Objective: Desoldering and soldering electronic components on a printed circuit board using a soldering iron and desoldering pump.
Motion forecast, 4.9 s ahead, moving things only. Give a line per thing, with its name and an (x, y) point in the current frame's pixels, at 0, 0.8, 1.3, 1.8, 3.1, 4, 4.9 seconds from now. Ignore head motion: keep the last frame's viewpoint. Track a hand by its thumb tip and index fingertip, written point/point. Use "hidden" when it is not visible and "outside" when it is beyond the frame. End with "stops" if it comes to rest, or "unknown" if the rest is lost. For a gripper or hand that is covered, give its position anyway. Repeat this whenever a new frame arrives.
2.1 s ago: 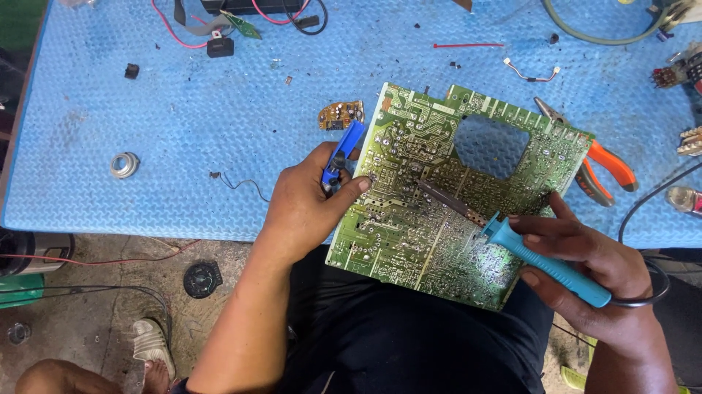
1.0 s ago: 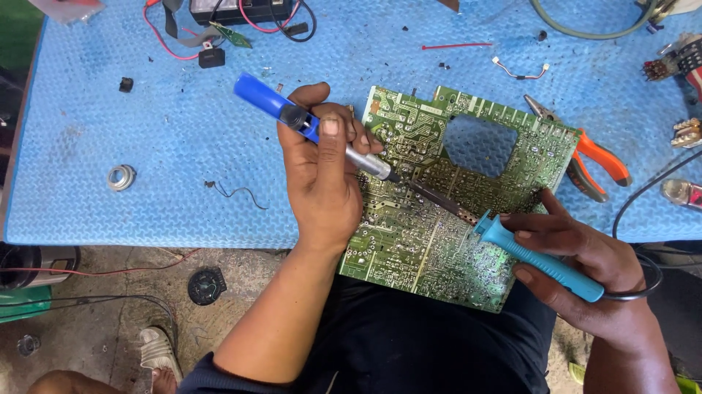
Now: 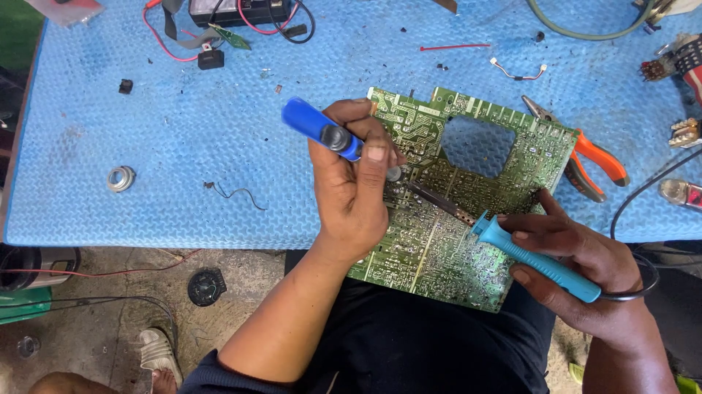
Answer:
light blue soldering iron: (505, 241) (503, 239) (522, 233) (510, 238) (504, 242) stops
blue and silver desoldering pump: (351, 148) (280, 126) (343, 150) (343, 151) (341, 153) (333, 155) (238, 156)
left hand: (374, 144)/(366, 113) (333, 120)/(293, 79) (369, 155)/(356, 126) (369, 155)/(359, 129) (367, 158)/(359, 133) (360, 168)/(349, 134) (157, 154)/(262, 182)
right hand: (518, 278)/(519, 244) (517, 275)/(519, 242) (543, 264)/(548, 236) (526, 268)/(528, 241) (518, 278)/(522, 248) stops

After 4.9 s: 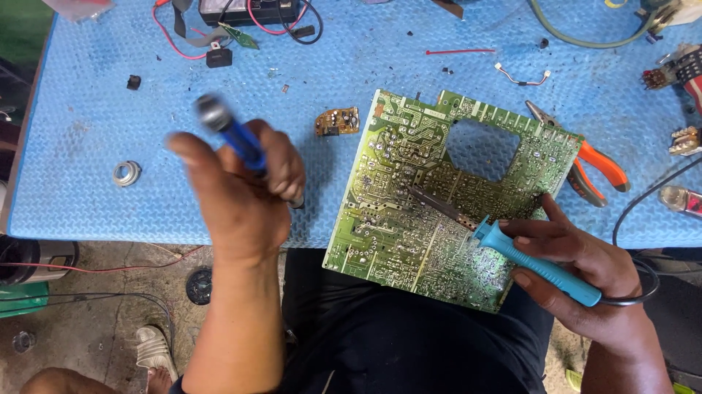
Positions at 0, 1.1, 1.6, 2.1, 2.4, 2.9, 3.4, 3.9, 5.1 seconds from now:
light blue soldering iron: (506, 244) (506, 244) (506, 244) (504, 245) (505, 245) (507, 247) (505, 242) (562, 221) outside
blue and silver desoldering pump: (250, 153) (273, 142) (325, 139) (340, 147) (352, 157) (344, 153) (344, 162) (347, 160) (346, 153)
left hand: (174, 149)/(271, 179) (270, 122)/(261, 93) (335, 127)/(318, 95) (360, 139)/(343, 106) (377, 155)/(359, 126) (366, 145)/(352, 113) (366, 168)/(360, 148) (366, 164)/(364, 148) (364, 158)/(360, 147)
right hand: (520, 280)/(520, 247) (520, 281)/(521, 247) (519, 282)/(521, 247) (518, 282)/(520, 248) (518, 282)/(520, 249) (520, 283)/(522, 250) (521, 279)/(523, 244) (591, 255)/(596, 224) outside

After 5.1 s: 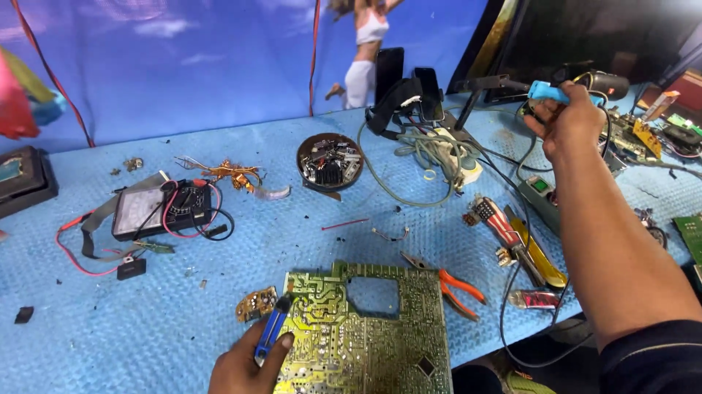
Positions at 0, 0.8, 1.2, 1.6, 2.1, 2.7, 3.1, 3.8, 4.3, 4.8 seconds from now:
large printed circuit board: (364, 345) (361, 367) (361, 363) (351, 354) (454, 226) (344, 292) (349, 351) (337, 356) stops
blue and silver desoldering pump: (269, 336) (280, 327) (282, 310) (237, 296) (182, 334) (176, 324) stops
left hand: (286, 335)/(281, 322) (285, 341)/(279, 321) (291, 337)/(283, 321) (240, 317)/(233, 315) (223, 335)/(198, 314) (307, 324)/(263, 289) (324, 335)/(308, 306) (357, 326)/(332, 282) (366, 317)/(348, 290) (372, 311)/(349, 293)
right hand: (567, 83)/(557, 92) outside/(394, 324) outside outside (520, 296)/(518, 280) (405, 344)/(407, 324) (415, 386)/(415, 356) (456, 314)/(460, 291) (545, 230)/(537, 230) (520, 234)/(521, 237)

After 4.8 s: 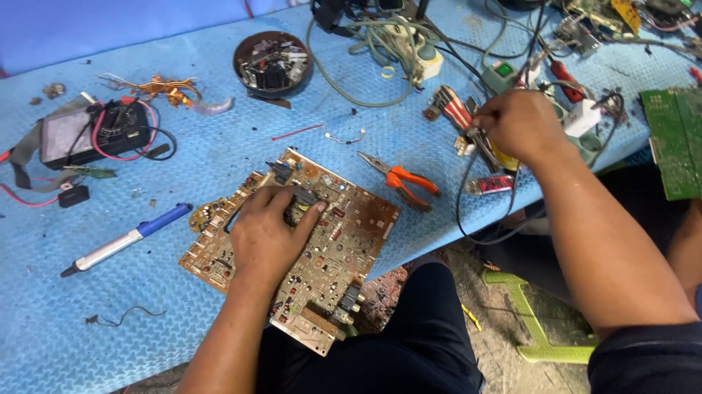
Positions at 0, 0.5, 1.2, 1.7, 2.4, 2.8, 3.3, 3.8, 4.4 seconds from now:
stars-and-stripes screwdriver: (456, 112) (456, 112) (456, 112) (446, 103) (440, 111) stops
thin small screwdriver: hidden hidden hidden hidden hidden (488, 87) (378, 228) (345, 227) (334, 212)
right hand: (474, 116)/(477, 122) (353, 58)/(354, 43) (451, 53)/(451, 49) (433, 123)/(459, 117) (475, 128)/(487, 125) (481, 83)/(485, 95) (373, 233)/(370, 214) (357, 238)/(347, 218) (346, 219)/(343, 215)

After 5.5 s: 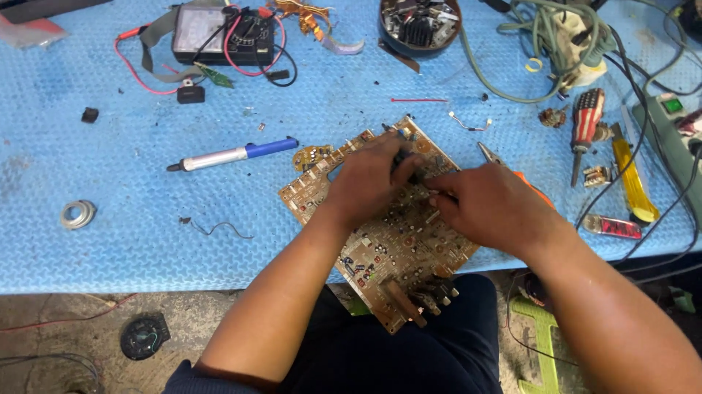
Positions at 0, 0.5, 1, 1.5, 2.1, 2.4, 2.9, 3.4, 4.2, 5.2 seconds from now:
large printed circuit board: (386, 221) (391, 222) (385, 221) (387, 222) (385, 224) (387, 221) (391, 224) (414, 184) (438, 147) (429, 202)
small black and yellow transformer: (404, 164) (404, 164) (404, 164) (401, 163) (397, 162) (395, 157) (395, 159) (446, 150) (473, 154) (432, 209)
thin small screwdriver: (434, 192) (432, 199) (433, 192) (428, 191) (423, 189) (417, 166) (452, 169) (522, 195) hidden (486, 265)
left hand: (420, 157)/(410, 145) (423, 167)/(407, 151) (424, 164)/(413, 129) (407, 145)/(408, 121) (394, 169)/(403, 146) (395, 162)/(399, 141) (396, 164)/(402, 146) (455, 167)/(476, 142) (485, 172)/(469, 152) (445, 227)/(461, 205)
right hand: (435, 195)/(428, 191) (437, 205)/(428, 185) (432, 201)/(432, 194) (423, 170)/(434, 174) (430, 202)/(426, 190) (427, 174)/(438, 176) (455, 173)/(450, 170) (494, 202)/(492, 194) (422, 244)/(426, 222) (475, 269)/(475, 253)

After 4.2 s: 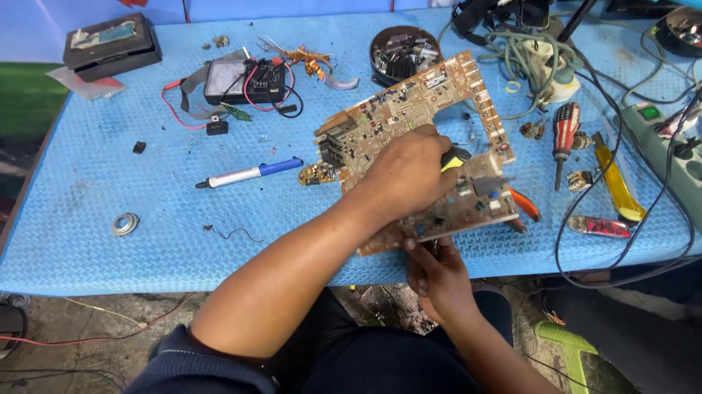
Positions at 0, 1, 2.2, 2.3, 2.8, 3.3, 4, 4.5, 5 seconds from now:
large printed circuit board: (417, 155) (412, 203) (397, 202) (394, 202) (389, 198) (402, 202) (381, 195) (380, 197) (386, 200)
small black and yellow transformer: (453, 162) (418, 210) (398, 220) (392, 217) (351, 183) (326, 182) (313, 196) (325, 206) (332, 211)
thin small screwdriver: hidden (473, 262) (432, 239) (427, 233) (488, 216) (482, 248) (479, 214) stops
left hand: (456, 173)/(445, 158) (425, 222)/(437, 202) (411, 228)/(415, 210) (409, 222)/(409, 209) (351, 173)/(360, 168) (329, 181)/(326, 159) (316, 208)/(312, 173) (321, 209)/(326, 181) (331, 204)/(336, 186)
right hand: (412, 244)/(416, 225) (463, 265)/(463, 252) (444, 257)/(429, 240) (438, 251)/(426, 235) (484, 226)/(483, 212) (462, 257)/(476, 242) (463, 222)/(476, 205) (462, 214)/(472, 201) (464, 219)/(472, 203)

